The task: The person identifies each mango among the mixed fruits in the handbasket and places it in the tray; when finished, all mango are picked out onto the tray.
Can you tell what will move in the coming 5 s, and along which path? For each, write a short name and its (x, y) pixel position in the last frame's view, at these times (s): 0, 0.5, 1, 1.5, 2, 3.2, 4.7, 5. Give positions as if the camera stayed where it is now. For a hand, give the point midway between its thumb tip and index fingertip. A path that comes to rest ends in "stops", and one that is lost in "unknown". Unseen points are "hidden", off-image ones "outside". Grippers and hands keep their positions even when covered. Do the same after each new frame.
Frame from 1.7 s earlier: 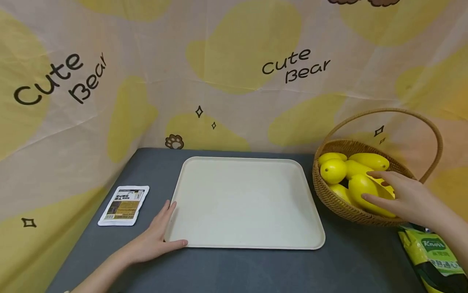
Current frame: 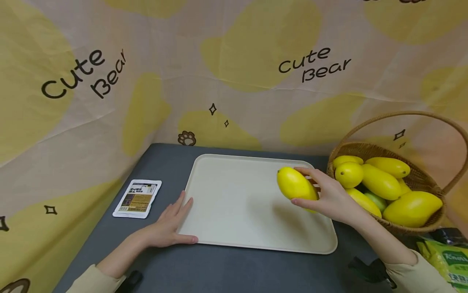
yellow mango: (296, 187) (255, 184) (230, 181) (220, 178) (220, 172) (214, 171) stops
right hand: (291, 185) (254, 187) (229, 181) (220, 175) (212, 175) (209, 171) (274, 183) (318, 178)

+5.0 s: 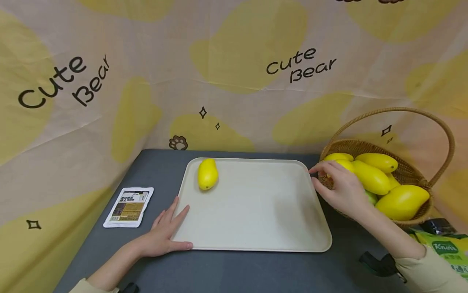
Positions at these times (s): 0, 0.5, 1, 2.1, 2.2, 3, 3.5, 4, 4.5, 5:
yellow mango: (344, 167) (344, 167) (340, 172) (341, 170) (341, 170) (297, 172) (272, 180) (254, 179) (242, 176) (239, 175)
right hand: (309, 178) (340, 167) (337, 170) (334, 169) (334, 169) (288, 176) (264, 186) (246, 186) (234, 182) (231, 181)

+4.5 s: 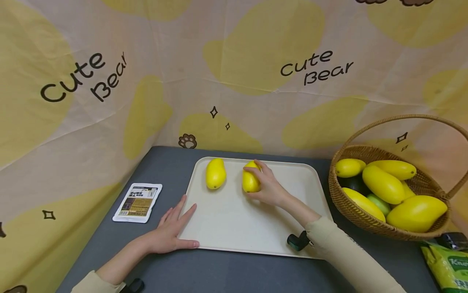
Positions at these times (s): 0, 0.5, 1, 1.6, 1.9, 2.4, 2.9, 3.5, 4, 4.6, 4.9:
yellow mango: (383, 185) (383, 185) (383, 185) (383, 185) (383, 185) (383, 185) (383, 185) (383, 185) (394, 185) stops

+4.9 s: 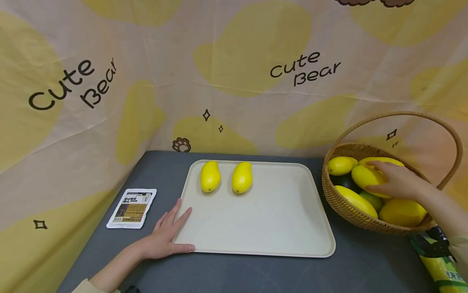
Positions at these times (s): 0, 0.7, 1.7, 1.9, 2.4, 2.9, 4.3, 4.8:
yellow mango: (370, 181) (357, 175) (287, 173) (283, 173) (277, 176) (273, 179) stops
right hand: (364, 177) (354, 172) (286, 169) (282, 169) (274, 172) (271, 175) (270, 175) (285, 186)

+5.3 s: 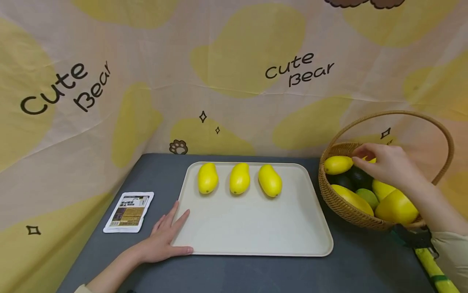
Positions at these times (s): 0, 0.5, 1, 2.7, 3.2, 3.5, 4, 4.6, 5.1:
yellow mango: (371, 162) (375, 165) (371, 164) (308, 182) (297, 189) (295, 185) (293, 181) stops
right hand: (351, 159) (377, 159) (377, 165) (321, 186) (305, 194) (302, 189) (299, 187) stops

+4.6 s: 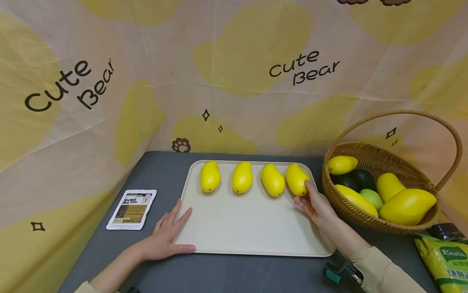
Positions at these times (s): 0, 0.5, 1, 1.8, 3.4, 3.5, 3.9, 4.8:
large yellow mango: (407, 207) (407, 207) (407, 207) (407, 207) hidden (406, 206) (403, 204) (289, 199)

